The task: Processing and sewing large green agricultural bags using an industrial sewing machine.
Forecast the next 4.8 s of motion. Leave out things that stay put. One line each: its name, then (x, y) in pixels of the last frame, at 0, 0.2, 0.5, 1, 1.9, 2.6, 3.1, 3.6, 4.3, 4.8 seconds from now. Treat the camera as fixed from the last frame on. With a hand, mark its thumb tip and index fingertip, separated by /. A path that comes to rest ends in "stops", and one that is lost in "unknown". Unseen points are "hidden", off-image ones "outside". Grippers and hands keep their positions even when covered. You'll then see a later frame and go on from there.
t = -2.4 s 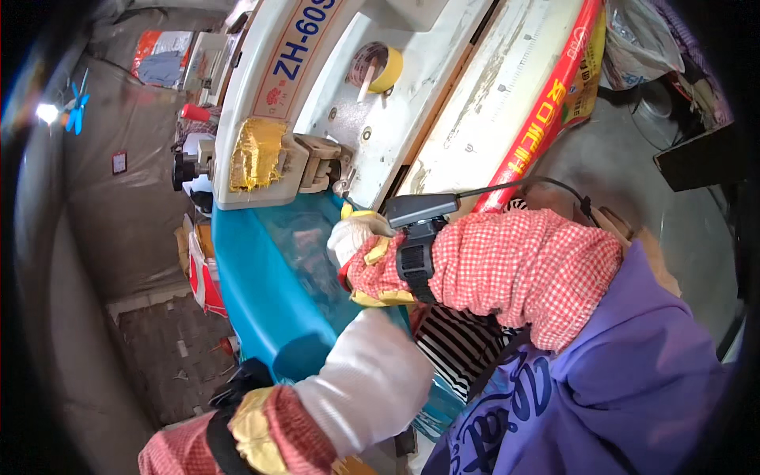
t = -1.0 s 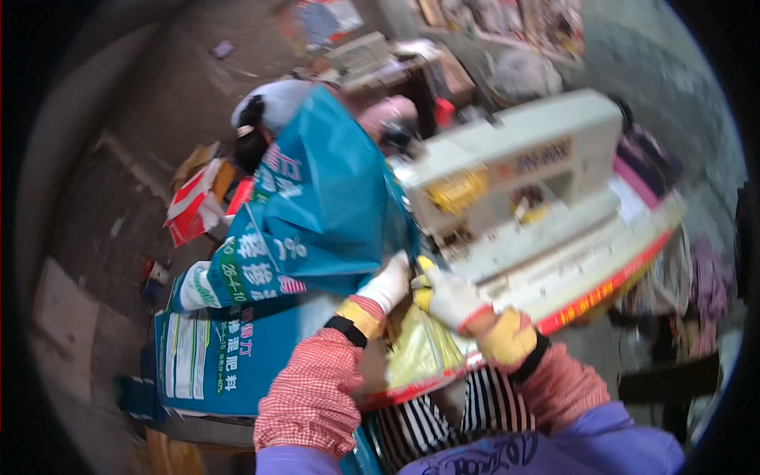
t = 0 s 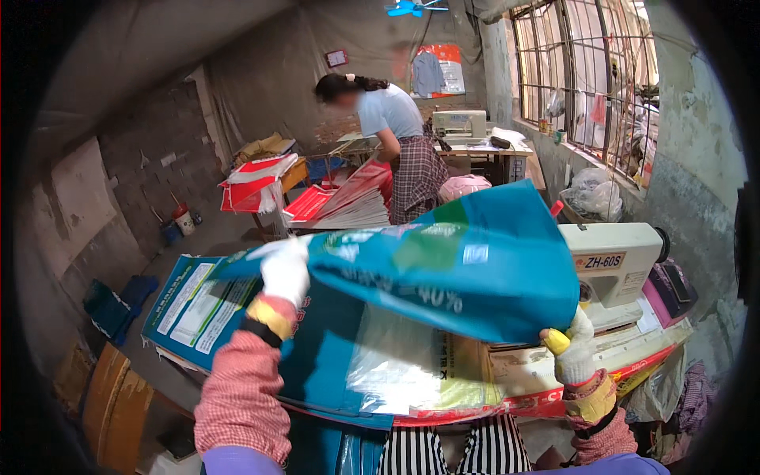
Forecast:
teal printed fertilizer bag with clear liner: (427, 267) (405, 232) (361, 306) (341, 351) (318, 360) (230, 464) (276, 471) (288, 471) outside outside
teal printed fertilizer bag with clear liner: (306, 342) (306, 342) (306, 342) (306, 342) (306, 342) (306, 342) (306, 342) (306, 342) (318, 317) (295, 314)
left hand: (302, 249)/(299, 248) (258, 222)/(264, 201) (270, 363)/(270, 360) (277, 420)/(249, 405) (346, 465)/(359, 466) outside outside outside (357, 348)/(351, 347) (361, 323)/(352, 321)
right hand: (551, 324)/(556, 304) (570, 298)/(574, 282) (493, 354)/(486, 345) (441, 356)/(430, 347) (450, 331)/(437, 319) (308, 429)/(308, 427) (335, 423)/(343, 415) (369, 420)/(367, 411) (381, 338)/(386, 347) (354, 302)/(363, 313)

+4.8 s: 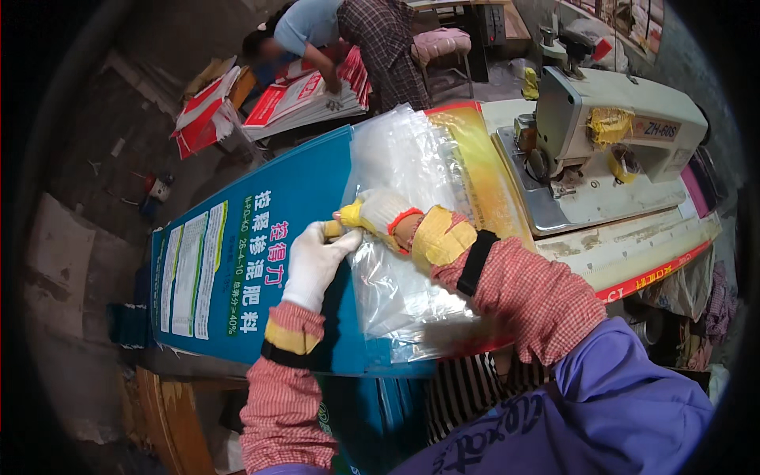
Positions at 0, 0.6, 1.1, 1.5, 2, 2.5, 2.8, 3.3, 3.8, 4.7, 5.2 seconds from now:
teal printed fertilizer bag with clear liner: (267, 261) (278, 272) (278, 286) (290, 313) (281, 320) (346, 272) (364, 281) (340, 303) (436, 343) (451, 341) (446, 330)
left hand: (357, 237)/(346, 236) (284, 214)/(278, 220) (238, 304)/(230, 300) (376, 202)/(380, 177) (311, 161)/(311, 157) (433, 35)/(427, 34) (450, 45)/(443, 45) (423, 35)/(411, 35) (491, 159)/(503, 154) (497, 167)/(510, 149) (500, 166)/(508, 163)
right hand: (340, 211)/(357, 220) (314, 274)/(321, 224) (357, 174)/(335, 199) (320, 225)/(315, 214) (315, 260)/(321, 263) (470, 343)/(471, 335) (543, 279)/(551, 243) (510, 277)/(502, 266) (588, 342)/(580, 329) (597, 348)/(596, 318) (603, 349)/(596, 327)

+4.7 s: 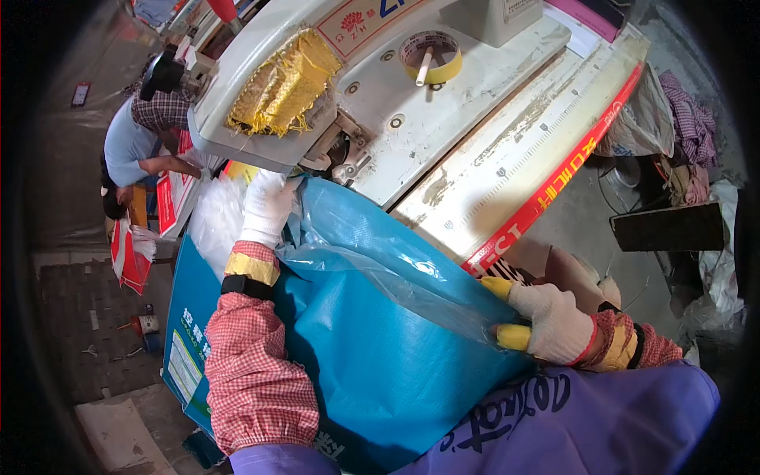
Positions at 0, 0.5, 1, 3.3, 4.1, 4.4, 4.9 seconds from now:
teal printed fertilizer bag with clear liner: (380, 344) (367, 342) (355, 324) (283, 312) (271, 265) (249, 261) (251, 252)
left hand: (297, 181)/(295, 153) (293, 184)/(300, 172) (273, 163)/(269, 150) (418, 458)/(406, 454) (409, 407)/(385, 405) (277, 403)/(262, 401) (231, 341)/(202, 321)
right hand: (498, 330)/(487, 289) (515, 321)/(494, 299) (454, 301)/(452, 293) (355, 249)/(338, 219) (383, 261)/(383, 239) (369, 258)/(370, 246) (372, 233)/(362, 243)

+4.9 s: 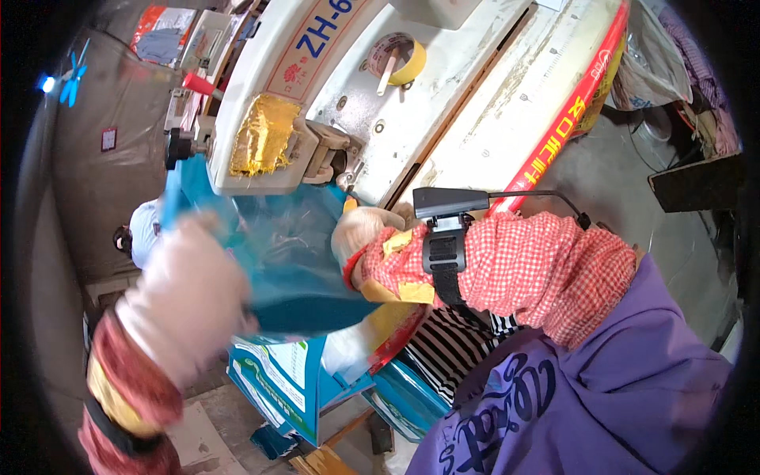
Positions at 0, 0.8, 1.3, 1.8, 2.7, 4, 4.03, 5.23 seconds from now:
teal printed fertilizer bag with clear liner: (273, 255) (268, 257) (297, 287) (210, 270) (213, 296) (350, 321) (348, 322) (307, 406)
left hand: (255, 321)/(234, 308) (401, 334)/(403, 321) (435, 378)/(428, 377) (309, 220)/(305, 222) (245, 337)/(235, 323) (305, 434)/(308, 426) (307, 429)/(311, 421) (405, 455)/(408, 453)
right hand: (383, 224)/(376, 234) (399, 203)/(390, 214) (374, 224)/(382, 223) (339, 254)/(327, 220) (313, 239)/(310, 222) (415, 457)/(408, 449) (396, 453)/(393, 449) (382, 385)/(369, 380)

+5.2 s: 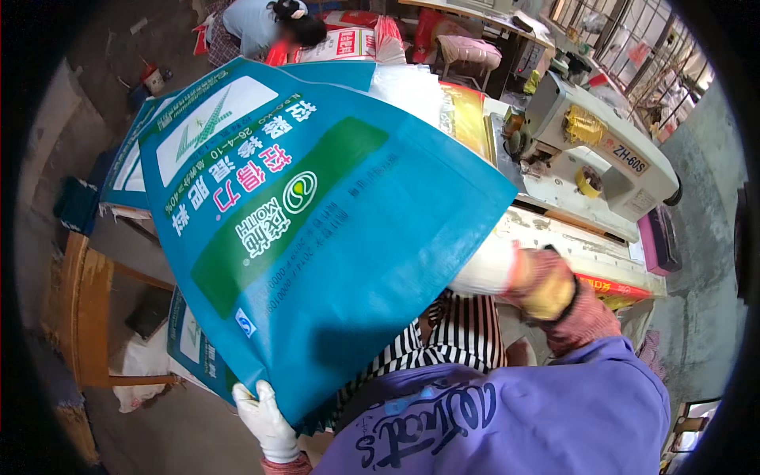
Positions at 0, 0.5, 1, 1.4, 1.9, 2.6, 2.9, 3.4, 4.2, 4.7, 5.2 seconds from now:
teal printed fertilizer bag with clear liner: (303, 214) (289, 220) (247, 248) (175, 327) (232, 339) (244, 338) (219, 362) stops
teal printed fertilizer bag with clear liner: (131, 166) (131, 166) (131, 166) (131, 166) (131, 166) (131, 166) (131, 166) (242, 154) (245, 153) (234, 203) (244, 190)
left hand: (257, 386)/(261, 388) (254, 374)/(258, 365) (194, 370)/(200, 376) (209, 440)/(215, 445) (266, 427)/(264, 431) (263, 402)/(250, 409) (307, 231)/(298, 229) (319, 170)/(314, 175) (222, 127)/(223, 133) (237, 137)/(231, 143) (326, 341)/(317, 339)
right hand: (459, 278)/(437, 265) (436, 208)/(426, 183) (401, 214)/(402, 199) (247, 274)/(259, 271) (287, 274)/(296, 271) (354, 291)/(359, 284) (343, 308)/(347, 304) (345, 163)/(354, 162) (345, 156)/(368, 152) (283, 260)/(281, 260) (372, 98)/(348, 114)

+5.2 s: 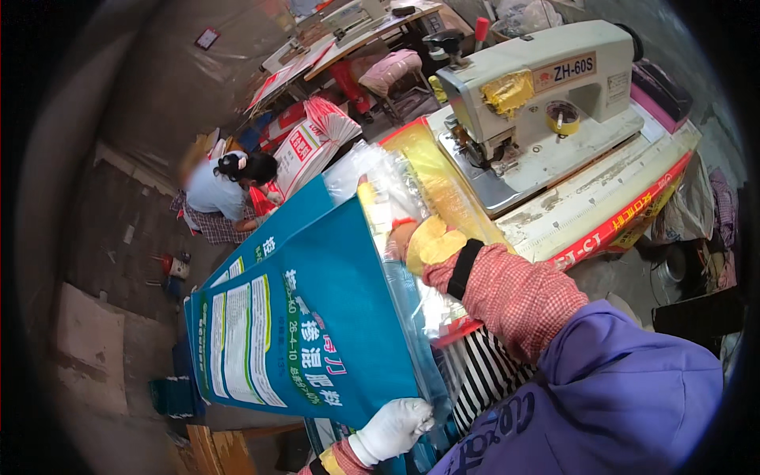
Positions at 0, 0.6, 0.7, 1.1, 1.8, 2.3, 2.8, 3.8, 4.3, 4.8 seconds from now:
teal printed fertilizer bag with clear liner: (311, 327) (326, 340) (324, 342) (329, 332) (374, 286) (369, 296) (358, 302) (437, 326) (409, 278) (416, 287)
left hand: (423, 418)/(415, 420) (391, 235)/(394, 225) (369, 248)/(377, 236) (316, 176)/(314, 178) (384, 86)/(378, 87) (392, 90)/(388, 93) (342, 83)/(337, 83) (446, 177)/(452, 171) (412, 108)/(406, 96) (525, 191)/(524, 184)
right hand: (349, 213)/(343, 234) (351, 314)/(339, 297) (353, 319)/(344, 295) (344, 303)/(348, 294) (556, 308)/(560, 297) (499, 255)/(491, 246) (461, 246)/(460, 245) (579, 294)/(562, 278) (488, 200)/(494, 213) (501, 194)/(493, 189)

